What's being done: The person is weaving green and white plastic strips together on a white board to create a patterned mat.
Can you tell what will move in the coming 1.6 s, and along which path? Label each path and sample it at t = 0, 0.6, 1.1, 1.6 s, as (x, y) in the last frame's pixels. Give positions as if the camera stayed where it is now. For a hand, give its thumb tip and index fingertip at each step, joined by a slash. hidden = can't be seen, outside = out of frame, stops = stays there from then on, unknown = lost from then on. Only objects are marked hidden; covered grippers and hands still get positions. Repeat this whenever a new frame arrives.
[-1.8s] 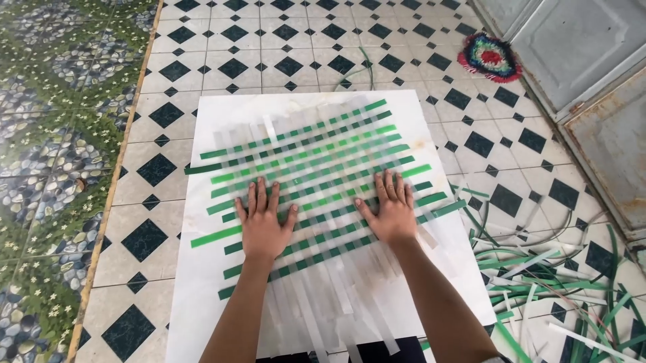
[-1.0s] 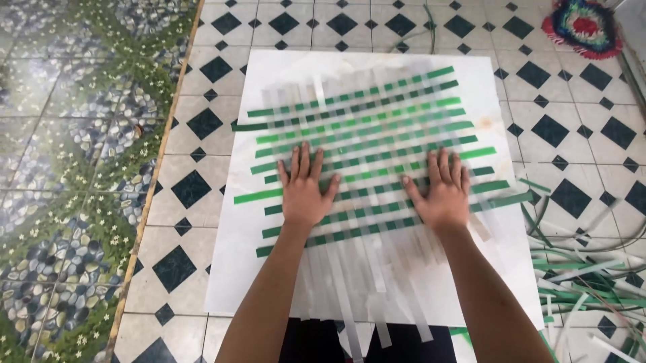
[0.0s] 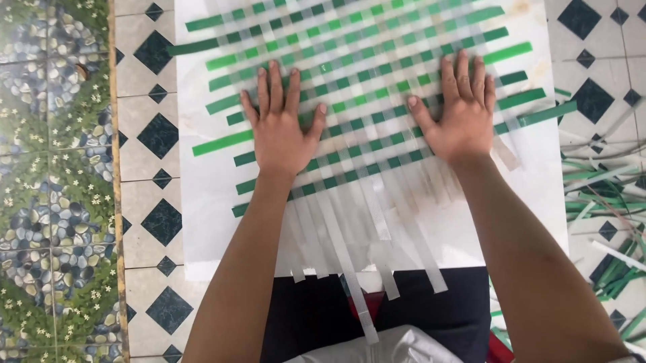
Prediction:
right hand: (411, 95)/(447, 51) (409, 98)/(444, 57) (405, 94)/(443, 49) (402, 110)/(419, 76)

